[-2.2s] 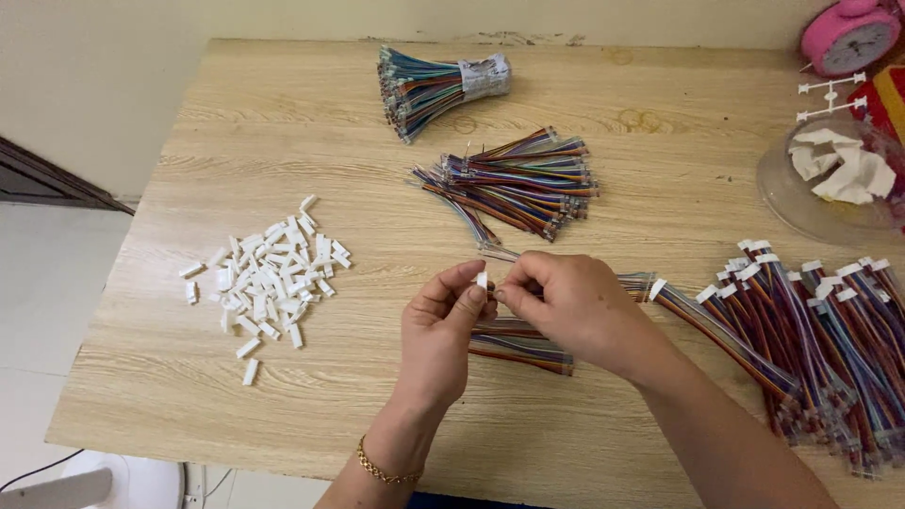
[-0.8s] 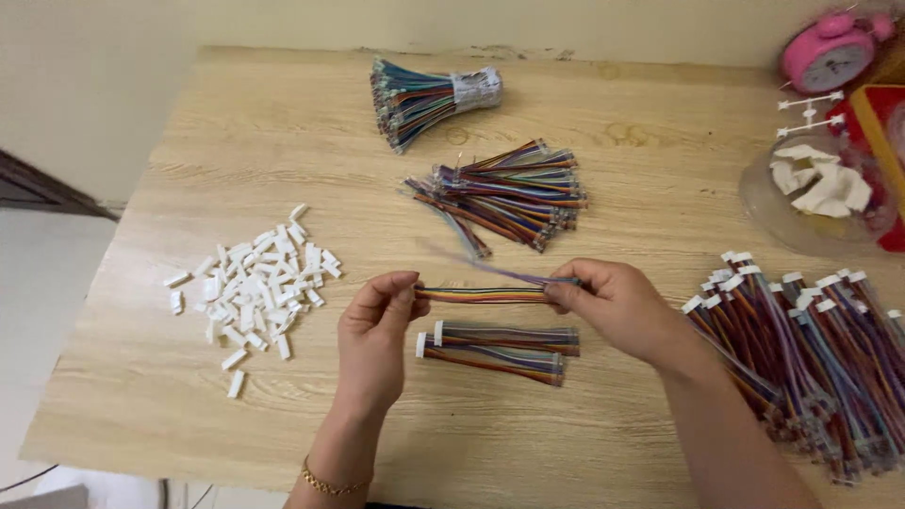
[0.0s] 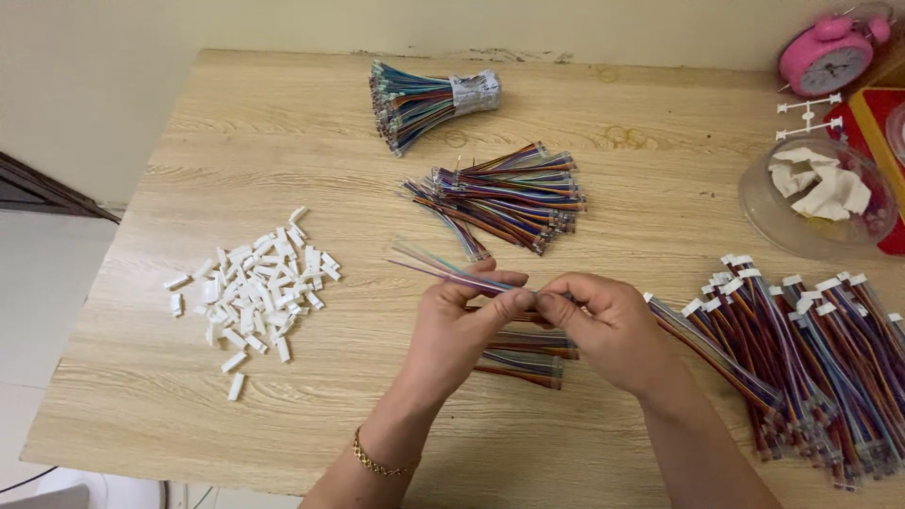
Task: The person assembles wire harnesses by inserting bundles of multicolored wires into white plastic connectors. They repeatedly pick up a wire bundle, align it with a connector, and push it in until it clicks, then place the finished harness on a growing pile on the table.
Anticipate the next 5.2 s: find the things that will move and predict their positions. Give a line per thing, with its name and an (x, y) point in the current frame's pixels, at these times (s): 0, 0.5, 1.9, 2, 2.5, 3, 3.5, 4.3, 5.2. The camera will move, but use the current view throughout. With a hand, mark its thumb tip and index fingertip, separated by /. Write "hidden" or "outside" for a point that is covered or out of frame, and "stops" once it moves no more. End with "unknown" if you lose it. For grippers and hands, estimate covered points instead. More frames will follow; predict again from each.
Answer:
white plastic connector: hidden hidden hidden (453, 271) hidden hidden hidden hidden (488, 320)
multicolored wire bundle: (488, 286) (507, 300) (520, 298) (526, 303) (519, 303) (519, 311) (519, 305) (524, 308) (536, 322)
left hand: (522, 297)/(521, 287) (489, 292)/(494, 294) (471, 277)/(474, 295) (477, 280)/(479, 299) (500, 294)/(507, 298) (498, 299)/(503, 312) (502, 299)/(511, 299) (504, 302)/(513, 307) (480, 308)/(478, 295)
right hand: (544, 300)/(537, 307) (568, 310)/(564, 318) (577, 308)/(574, 301) (566, 299)/(566, 266) (520, 303)/(523, 305) (526, 318)/(530, 325) (523, 304)/(521, 306) (529, 307)/(527, 315) (531, 306)/(526, 306)

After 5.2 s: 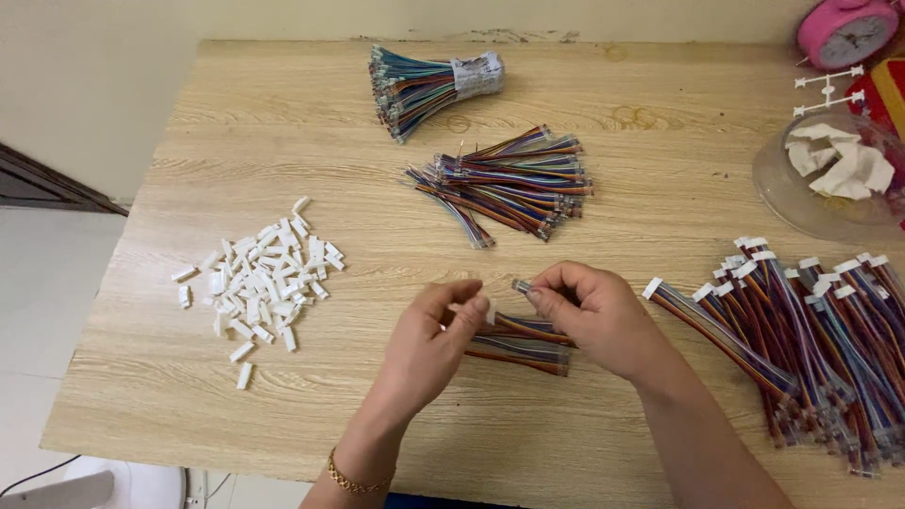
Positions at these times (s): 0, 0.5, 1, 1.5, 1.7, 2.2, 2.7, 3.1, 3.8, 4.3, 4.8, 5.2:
multicolored wire bundle: (540, 314) (545, 317) (534, 312) (531, 314) (531, 315) (522, 312) (522, 313) (521, 310) (539, 313) (523, 311) stops
left hand: (482, 300)/(481, 287) (490, 307)/(497, 314) (505, 307)/(513, 280) (504, 306)/(513, 286) (502, 306)/(511, 288) (482, 293)/(499, 286) (482, 293)/(500, 287) (486, 295)/(501, 287) (490, 293)/(503, 284) (490, 296)/(500, 283) (496, 299)/(511, 302) (500, 301)/(512, 306)

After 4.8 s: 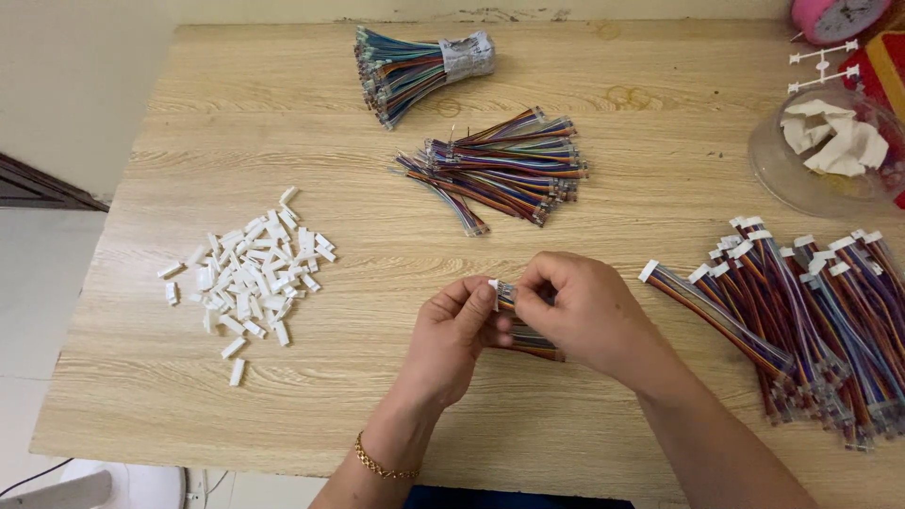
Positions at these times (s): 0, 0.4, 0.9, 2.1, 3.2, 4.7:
white plastic connector: (493, 288) (495, 289) (498, 291) (501, 294) hidden (411, 327)
multicolored wire bundle: (513, 300) (515, 303) (519, 305) (521, 309) (515, 300) (487, 331)
multicolored wire bundle: hidden hidden hidden hidden (510, 167) (458, 242)
left hand: (487, 287)/(502, 289) (491, 289)/(504, 293) (493, 294)/(504, 291) (497, 296)/(505, 296) (445, 287)/(438, 274) (506, 264)/(515, 273)
right hand: (516, 296)/(527, 297) (518, 300)/(527, 299) (517, 301)/(528, 299) (516, 302)/(524, 296) (566, 181)/(571, 173) (526, 264)/(520, 256)

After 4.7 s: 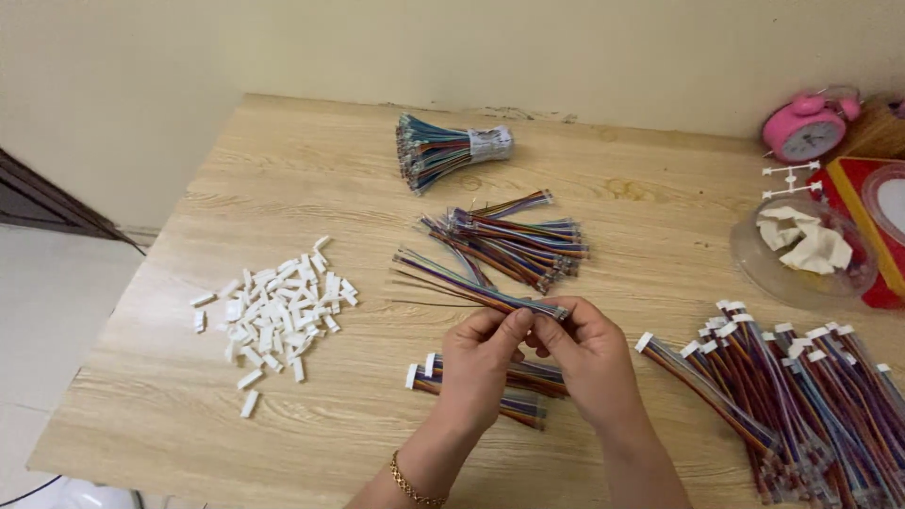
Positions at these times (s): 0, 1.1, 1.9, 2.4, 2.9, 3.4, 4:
multicolored wire bundle: (481, 290) (497, 299) (494, 304) (495, 306) (486, 309) (487, 320) (494, 313)
left hand: (525, 315)/(532, 324) (447, 289)/(451, 291) (479, 306)/(485, 299) (480, 307)/(486, 313) (478, 314)/(481, 313) (445, 298)/(459, 290) (416, 291)/(431, 284)
right hand: (542, 316)/(536, 309) (558, 312)/(553, 308) (553, 311)/(546, 310) (557, 313)/(549, 307) (547, 320)/(540, 313) (558, 322)/(545, 320) (557, 313)/(551, 324)

